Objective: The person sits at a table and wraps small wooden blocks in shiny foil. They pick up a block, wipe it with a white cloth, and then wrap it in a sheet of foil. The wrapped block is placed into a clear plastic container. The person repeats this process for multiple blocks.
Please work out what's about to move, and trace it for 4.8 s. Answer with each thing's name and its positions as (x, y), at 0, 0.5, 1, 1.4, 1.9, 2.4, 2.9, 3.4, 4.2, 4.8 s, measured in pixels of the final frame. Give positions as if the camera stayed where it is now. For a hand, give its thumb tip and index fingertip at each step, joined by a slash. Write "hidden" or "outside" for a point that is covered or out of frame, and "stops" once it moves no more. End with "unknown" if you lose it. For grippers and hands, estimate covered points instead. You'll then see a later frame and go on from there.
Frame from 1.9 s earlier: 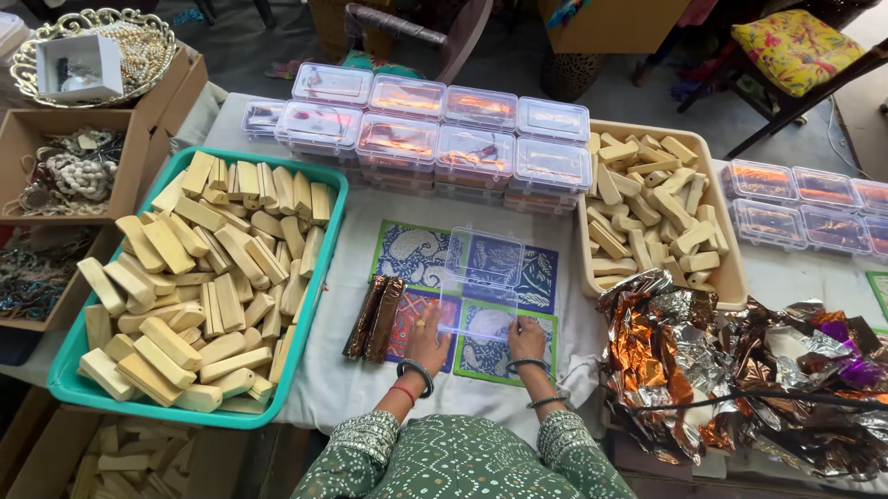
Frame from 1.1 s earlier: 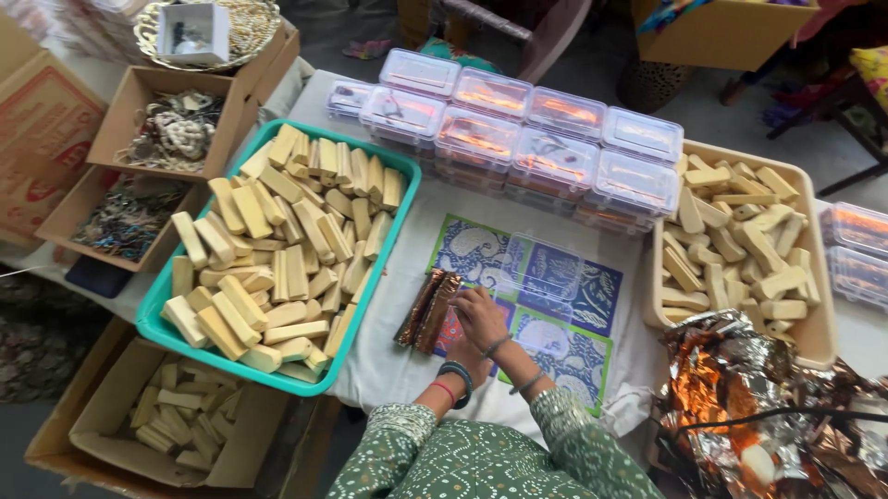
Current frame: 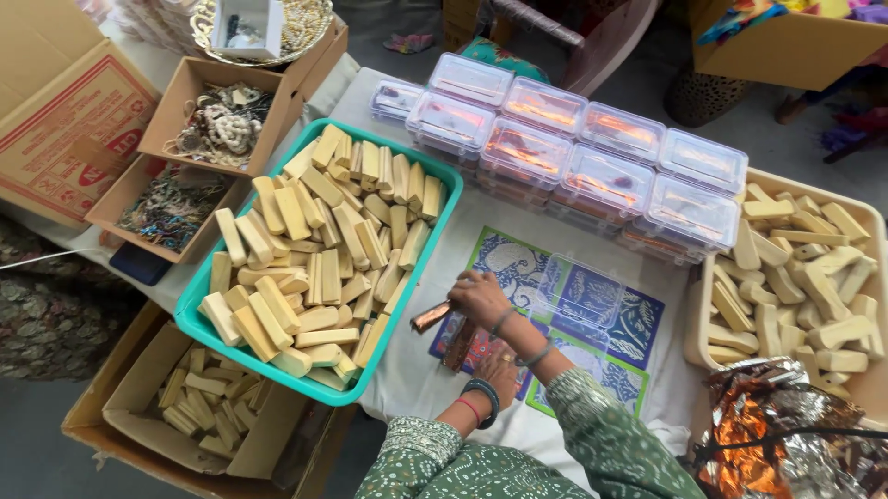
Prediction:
copper foil-wrapped block: (441, 312) (557, 336) (551, 332) (549, 332) (546, 343) (552, 336) (558, 336) (576, 346) stops
left hand: (515, 384)/(518, 354) (507, 383)/(520, 342) (510, 384)/(520, 342) (509, 383)/(521, 341) (510, 384)/(520, 342) (510, 383)/(520, 342) (535, 367)/(542, 330) (541, 373)/(532, 337) (542, 369)/(535, 329) (532, 372)/(535, 343)
right hand: (464, 314)/(452, 303) (570, 343)/(569, 335) (562, 331)/(561, 330) (560, 332)/(553, 330) (555, 342)/(553, 336) (558, 345)/(556, 336) (562, 343)/(561, 331) (595, 373)/(596, 354) (594, 363)/(593, 359) (591, 361)/(593, 351)

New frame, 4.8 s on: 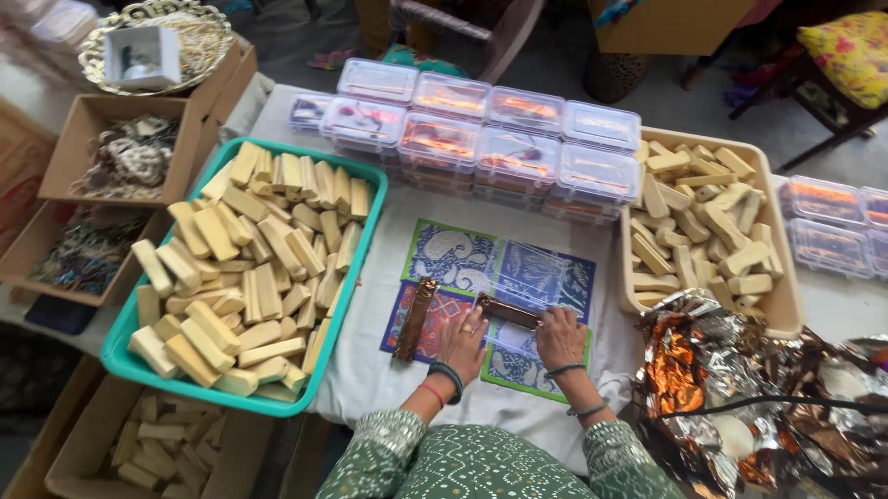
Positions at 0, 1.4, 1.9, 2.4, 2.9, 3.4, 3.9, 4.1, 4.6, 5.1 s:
copper foil-wrapped block: (415, 320) (417, 330) (503, 321) (503, 330) (503, 332) (506, 336) (519, 339) stops
left hand: (485, 350)/(484, 322) (380, 336)/(381, 330) (442, 324)/(436, 309) (478, 338)/(487, 310) (488, 339)/(485, 311) (492, 341)/(487, 308) (491, 345)/(493, 317) (493, 345)/(494, 317) (493, 345)/(489, 315) (488, 350)/(482, 318)
right hand: (538, 329)/(538, 319) (436, 315)/(430, 312) (523, 337)/(521, 320) (518, 345)/(517, 328) (515, 345)/(514, 328) (517, 347)/(516, 330) (562, 335)/(560, 323) (553, 351)/(553, 334) (552, 351)/(551, 350) (544, 354)/(547, 348)

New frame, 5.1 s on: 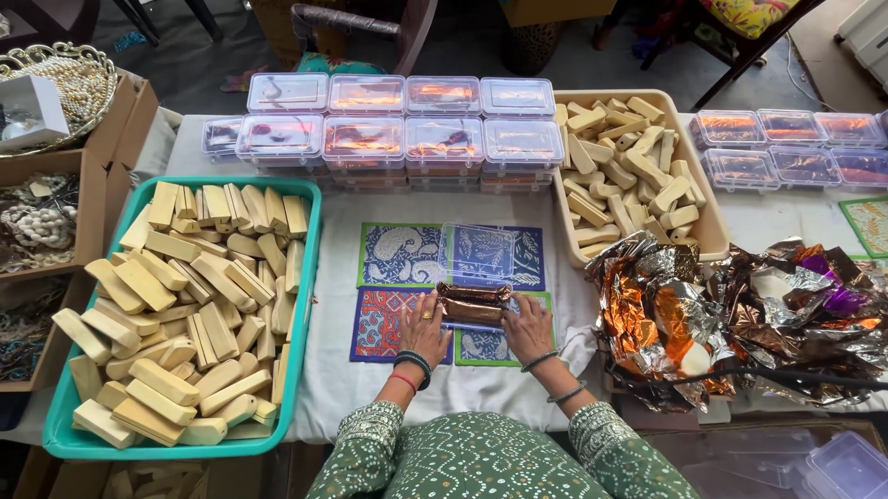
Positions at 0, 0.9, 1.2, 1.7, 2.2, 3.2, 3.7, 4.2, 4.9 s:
copper foil-wrapped block: (473, 295) (473, 295) (473, 295) (473, 295) (473, 295) (461, 285) stops
copper foil-wrapped block: (472, 315) (474, 314) (474, 315) (466, 306) (466, 306) (461, 302) stops
left hand: (450, 333)/(438, 303) (455, 319)/(441, 289) (451, 304)/(440, 283) (456, 319)/(435, 284) (437, 320)/(427, 290) (417, 301)/(414, 293) (435, 321)/(435, 297) (437, 321)/(434, 297) (429, 318)/(413, 287)
right hand: (503, 323)/(505, 316) (503, 319)/(505, 306) (503, 311)/(506, 292) (517, 298)/(522, 286) (501, 278)/(502, 273) (493, 302)/(497, 276) (492, 304)/(502, 277) (502, 299)/(497, 292) (497, 303)/(497, 296)

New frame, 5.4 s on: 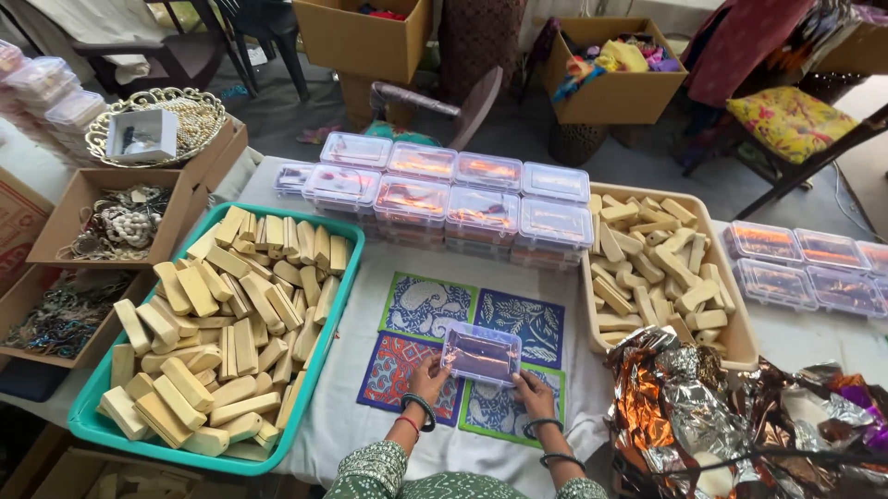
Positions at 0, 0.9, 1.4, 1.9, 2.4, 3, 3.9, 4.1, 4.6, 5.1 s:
clear plastic container with hinged lid: (481, 353) (486, 360) (473, 352) (471, 337) (488, 241) (541, 178) (542, 172) stops
copper foil-wrapped block: (483, 348) (492, 356) (467, 345) (456, 327) (485, 226) hidden hidden hidden hidden hidden
copper foil-wrapped block: (479, 365) (489, 372) (468, 361) (456, 345) (486, 243) hidden hidden hidden hidden hidden
left hand: (451, 363)/(446, 352) (455, 369)/(447, 363) (441, 362)/(439, 355) (437, 344)/(441, 338) (454, 250)/(455, 247) (516, 176)/(508, 186) (509, 174)/(509, 175) (512, 175)/(511, 176) (493, 218)/(495, 218) (417, 401)/(428, 405)
right hand: (515, 373)/(515, 367) (526, 380)/(522, 375) (516, 366)/(512, 371) (520, 377)/(534, 369) (531, 392)/(548, 378) (535, 400)/(548, 390) (524, 396)/(538, 387) stops

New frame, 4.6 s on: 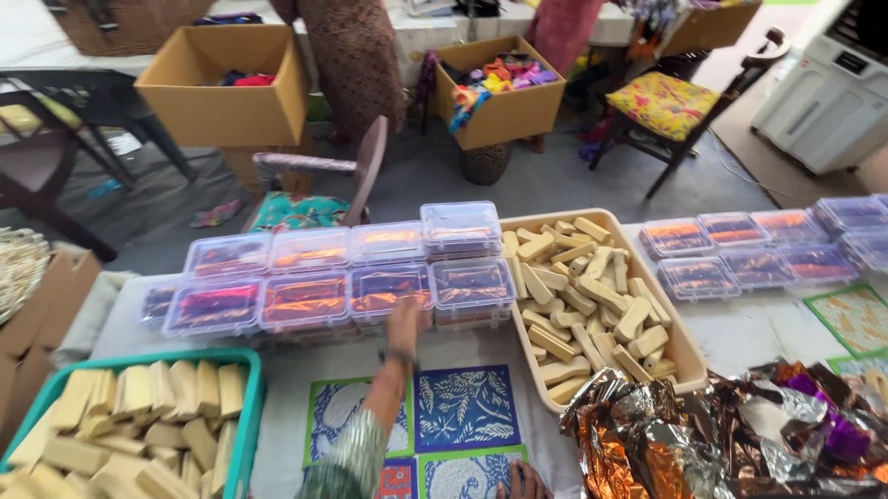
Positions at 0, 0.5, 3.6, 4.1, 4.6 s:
left hand: (415, 303)/(418, 300) outside outside outside outside
right hand: (501, 481)/(513, 459) outside/(517, 473) unknown

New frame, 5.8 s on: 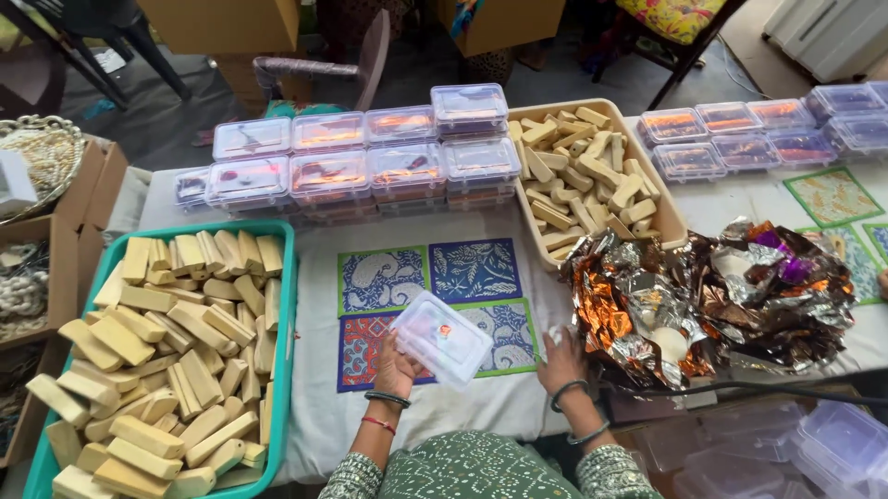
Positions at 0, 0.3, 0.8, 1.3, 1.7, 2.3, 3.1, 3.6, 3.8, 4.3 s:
clear plastic container with red sticker: (441, 340) (449, 331) (436, 320) (428, 299) (439, 310) (450, 329) (460, 333) (466, 327) stops
white wiping cloth: (555, 340) (536, 340) (470, 287) (477, 286) (481, 290) (494, 294) (500, 294) (517, 322) (513, 308) (488, 328)
left hand: (392, 333)/(408, 323) (409, 337)/(391, 317) (425, 345)/(411, 321) (409, 328)/(389, 301) (419, 337)/(397, 302) (446, 365)/(402, 316) (439, 363)/(427, 335) (449, 351)/(435, 330) (448, 348)/(435, 332) (453, 348)/(443, 325)
right hand: (542, 364)/(543, 333) (539, 349)/(537, 336) (459, 315)/(462, 286) (479, 317)/(469, 288) (481, 316)/(480, 296) (486, 309)/(490, 290) (497, 309)/(496, 291) (495, 335)/(512, 314) (472, 327)/(506, 300) (471, 324)/(480, 311)

